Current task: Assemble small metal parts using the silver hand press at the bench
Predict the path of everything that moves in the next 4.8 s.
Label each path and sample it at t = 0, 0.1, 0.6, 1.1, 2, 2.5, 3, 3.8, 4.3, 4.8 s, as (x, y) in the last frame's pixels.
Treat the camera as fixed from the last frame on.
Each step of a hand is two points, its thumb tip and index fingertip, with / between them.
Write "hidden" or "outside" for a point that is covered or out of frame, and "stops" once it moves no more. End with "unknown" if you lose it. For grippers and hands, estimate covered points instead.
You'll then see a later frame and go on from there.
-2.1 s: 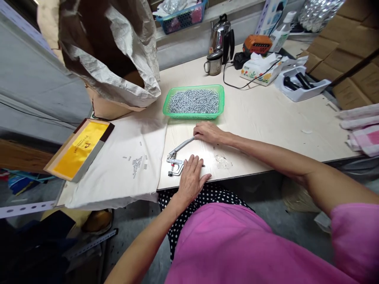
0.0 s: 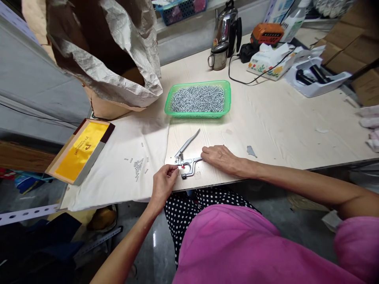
silver hand press pliers: (189, 160) (189, 159) (189, 159) (189, 159) (190, 159) (199, 154) (198, 154) (191, 156) (186, 162) (184, 160)
left hand: (178, 169)/(178, 170) (183, 168)/(180, 169) (189, 167)/(184, 172) (192, 170)/(184, 175) (187, 166)/(184, 165) (200, 161)/(199, 148) (199, 157)/(197, 151) (218, 179)/(210, 165) (167, 169)/(170, 164) (145, 171)/(149, 174)
right hand: (206, 156)/(206, 161) (207, 156)/(206, 161) (208, 156)/(206, 161) (204, 161)/(203, 156) (202, 159)/(190, 145) (208, 159)/(206, 150) (206, 154)/(205, 151) (182, 170)/(183, 172) (171, 108)/(168, 109) (197, 163)/(201, 163)

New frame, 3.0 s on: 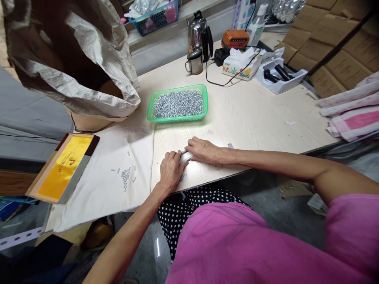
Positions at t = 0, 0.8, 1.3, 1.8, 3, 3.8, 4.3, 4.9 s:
silver hand press pliers: (184, 158) (177, 160) (171, 166) (170, 165) (174, 166) (173, 166) (172, 166) (182, 160)
left hand: (185, 161)/(183, 154) (204, 180)/(196, 167) (154, 176)/(157, 170) (133, 180)/(138, 182) (168, 174)/(167, 180) (171, 178)/(167, 183) (172, 177)/(166, 186) (186, 166)/(184, 150)
right hand: (191, 157)/(190, 154) (169, 175)/(171, 177) (148, 118)/(146, 119) (183, 167)/(187, 166) (190, 163)/(189, 169) (186, 168)/(187, 166) (184, 166)/(176, 150) (192, 166)/(185, 152)

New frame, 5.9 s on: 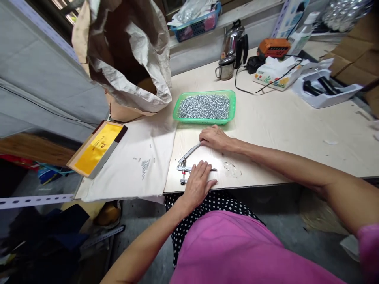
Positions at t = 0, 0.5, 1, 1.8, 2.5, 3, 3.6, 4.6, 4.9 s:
silver hand press pliers: (188, 164) (190, 163) (190, 169) (190, 167) (190, 165) (190, 165) (189, 167) (200, 162) (200, 162)
left hand: (215, 182)/(214, 167) (199, 195)/(201, 193) (152, 161)/(154, 165) (186, 170)/(183, 173) (187, 175)/(181, 180) (189, 176)/(181, 180) (191, 178)/(183, 183) (203, 168)/(202, 155) (202, 162)/(199, 161)
right hand: (201, 143)/(201, 143) (181, 179)/(184, 180) (188, 109)/(184, 109) (205, 167)/(204, 170) (207, 167)/(204, 171) (207, 166)/(204, 172) (206, 173)/(196, 148) (208, 167)/(208, 158) (206, 160)/(207, 163)

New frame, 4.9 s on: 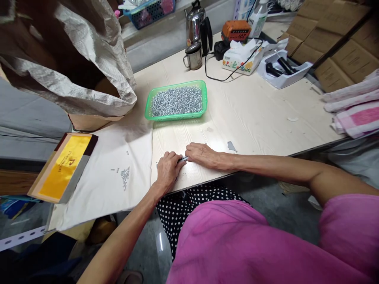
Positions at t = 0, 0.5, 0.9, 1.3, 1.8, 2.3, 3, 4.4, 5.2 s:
silver hand press pliers: (182, 160) (170, 165) (169, 163) (166, 171) (168, 168) (169, 164) (172, 165) (183, 159) (169, 163)
left hand: (184, 160)/(181, 159) (200, 180)/(197, 164) (197, 192)/(196, 182) (114, 177)/(118, 175) (109, 173)/(114, 174) (161, 175)/(159, 179) (172, 178)/(166, 183) (184, 162)/(183, 157) (163, 194)/(166, 189)
right hand: (187, 157)/(189, 160) (186, 143)/(186, 142) (166, 176)/(169, 175) (150, 167)/(151, 169) (171, 138)/(171, 137) (184, 163)/(183, 169) (183, 167)/(184, 169) (185, 159)/(188, 158) (168, 182)/(174, 181)

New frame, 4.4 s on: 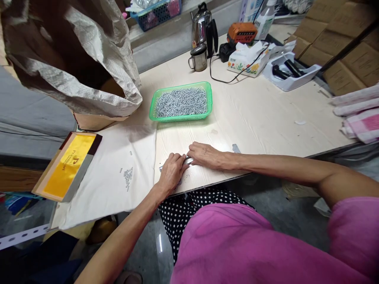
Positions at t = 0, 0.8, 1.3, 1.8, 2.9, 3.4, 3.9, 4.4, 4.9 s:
silver hand press pliers: (187, 161) (173, 164) (169, 177) (172, 170) (174, 168) (174, 168) (174, 167) (173, 166) (174, 170)
left hand: (188, 164)/(187, 159) (166, 196)/(169, 191) (126, 160)/(129, 159) (125, 155)/(130, 156) (163, 180)/(165, 180) (160, 181)/(162, 179) (167, 179)/(165, 183) (173, 180)/(167, 185) (176, 187)/(168, 192)
right hand: (189, 161)/(191, 160) (171, 183)/(177, 183) (160, 172)/(161, 175) (176, 156)/(175, 155) (188, 166)/(189, 168) (189, 165)/(189, 169) (189, 164)/(189, 170) (188, 165)/(189, 169) (188, 167)/(190, 170)

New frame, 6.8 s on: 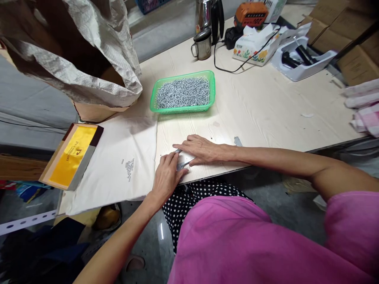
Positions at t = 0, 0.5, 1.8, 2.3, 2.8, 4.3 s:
silver hand press pliers: (180, 162) (187, 157) (171, 163) (168, 166) (166, 167) (171, 162)
left hand: (184, 167)/(180, 156) (190, 161)/(188, 149) (189, 185)/(187, 172) (201, 178)/(192, 160) (192, 176)/(187, 162) (168, 172)/(164, 180)
right hand: (187, 164)/(174, 148) (192, 161)/(193, 151) (177, 149)/(179, 152) (167, 156)/(168, 158) (142, 160)/(143, 162) (189, 160)/(187, 165)

